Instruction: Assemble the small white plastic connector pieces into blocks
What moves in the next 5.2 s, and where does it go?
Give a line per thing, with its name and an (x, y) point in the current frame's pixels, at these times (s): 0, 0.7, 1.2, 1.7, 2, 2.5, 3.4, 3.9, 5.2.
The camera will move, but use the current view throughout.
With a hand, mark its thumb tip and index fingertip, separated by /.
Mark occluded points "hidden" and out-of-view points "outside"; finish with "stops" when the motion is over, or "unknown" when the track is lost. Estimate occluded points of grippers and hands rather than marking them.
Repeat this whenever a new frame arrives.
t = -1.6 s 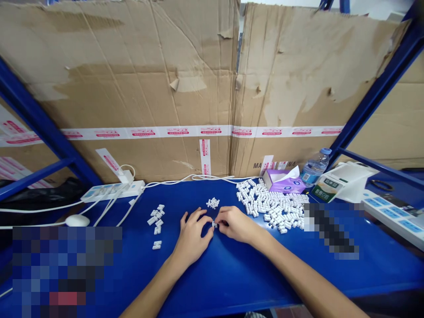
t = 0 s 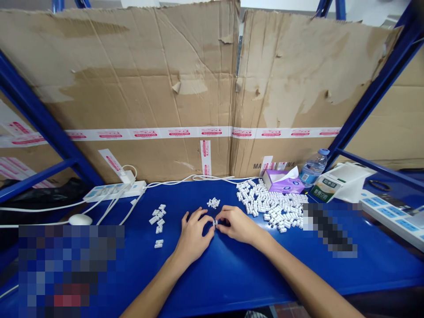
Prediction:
left hand: (210, 225)/(214, 223) (209, 226)/(214, 223) (210, 225)/(212, 218) (209, 225)/(209, 212) (209, 227)/(209, 214) (209, 227)/(209, 212) (209, 227)/(209, 212) (205, 209)/(208, 204) (209, 207)/(216, 207)
right hand: (218, 225)/(214, 223) (219, 227)/(215, 223) (224, 221)/(220, 217) (220, 230)/(224, 208) (219, 231)/(225, 208) unknown

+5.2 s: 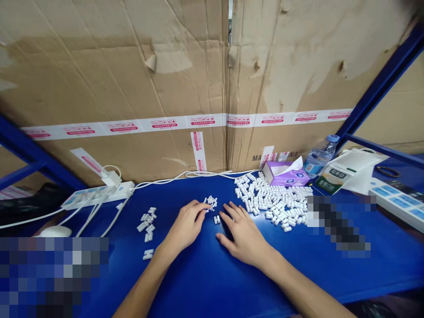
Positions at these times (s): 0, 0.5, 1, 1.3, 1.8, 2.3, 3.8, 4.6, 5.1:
tiny white plastic pin: (209, 208) (214, 218) (214, 218) (214, 218) (214, 218) hidden hidden hidden hidden
left hand: (204, 209)/(212, 208) (212, 216)/(217, 221) (214, 216)/(218, 219) (214, 217)/(218, 222) (213, 216)/(217, 220) (215, 220)/(216, 218) (203, 236)/(200, 217) stops
right hand: (218, 233)/(218, 213) (218, 223)/(215, 219) (218, 224)/(215, 219) (218, 224)/(215, 219) (218, 224)/(215, 219) (219, 223)/(216, 219) (222, 234)/(217, 212) (226, 224)/(227, 209) (229, 220)/(241, 199)

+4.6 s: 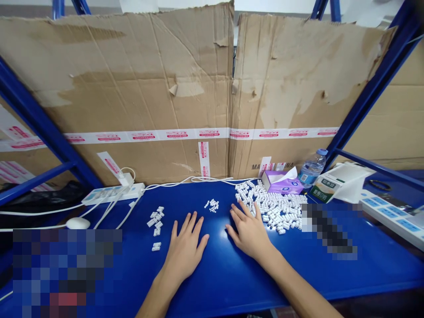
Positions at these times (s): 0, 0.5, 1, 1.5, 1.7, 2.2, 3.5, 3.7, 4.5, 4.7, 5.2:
white plastic connector block: (156, 246) (156, 246) (156, 246) (158, 245) (177, 236) (215, 225) stops
tiny white plastic pin: hidden hidden hidden hidden hidden hidden hidden hidden (218, 206) (217, 208) (216, 220)
left hand: (205, 233)/(204, 217) (205, 234)/(203, 217) (194, 229)/(193, 222) (158, 245)/(158, 239) (175, 237)/(180, 230) (212, 227)/(218, 218) unknown
right hand: (227, 224)/(228, 211) (229, 221)/(240, 203) (229, 221)/(237, 203) (229, 222)/(237, 204) (229, 222)/(236, 204) (224, 224)/(226, 207) (221, 215)/(219, 210) (218, 207)/(216, 206) (221, 209)/(216, 208) (222, 212)/(213, 210) (218, 223)/(215, 224)

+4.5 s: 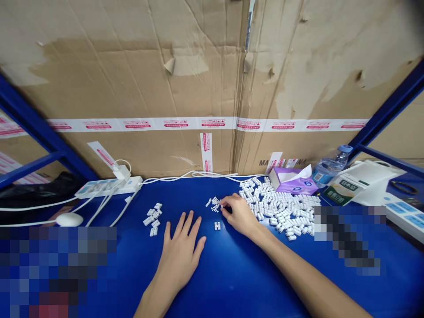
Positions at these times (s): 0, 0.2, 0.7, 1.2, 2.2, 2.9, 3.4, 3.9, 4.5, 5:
tiny white plastic pin: (221, 206) (220, 208) (219, 222) (219, 225) hidden hidden hidden hidden hidden hidden
left hand: (201, 235)/(201, 217) (201, 236)/(201, 217) (212, 226)/(216, 220) (213, 229)/(218, 226) (212, 229)/(216, 226) (212, 229)/(216, 226) (204, 228)/(204, 214) (203, 232)/(204, 214) (203, 232)/(204, 214) (203, 219)/(202, 216)
right hand: (224, 209)/(219, 207) (225, 212)/(216, 210) (221, 225)/(218, 226) (222, 229)/(219, 232) (218, 229)/(214, 232) (219, 228)/(216, 230) (221, 229)/(217, 210) (220, 237)/(224, 212) stops

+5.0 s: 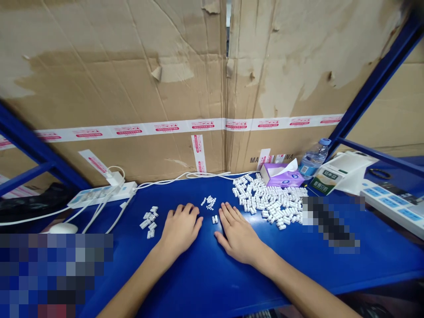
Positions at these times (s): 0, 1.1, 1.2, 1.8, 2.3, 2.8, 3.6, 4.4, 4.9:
left hand: (199, 217)/(198, 215) (211, 217)/(213, 216) (213, 219)/(217, 215) (211, 218)/(213, 220) (211, 217)/(217, 223) (207, 218)/(210, 222) (210, 223)/(214, 226) (211, 222)/(213, 227) (203, 223)/(204, 210)

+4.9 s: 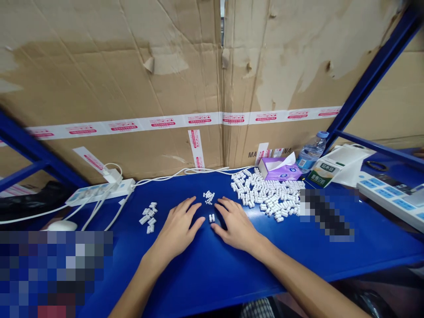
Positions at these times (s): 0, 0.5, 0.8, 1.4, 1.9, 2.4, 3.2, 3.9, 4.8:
white plastic connector block: (152, 222) (152, 222) (152, 222) (152, 222) (152, 222) (152, 222) (152, 221) (153, 220) (211, 217)

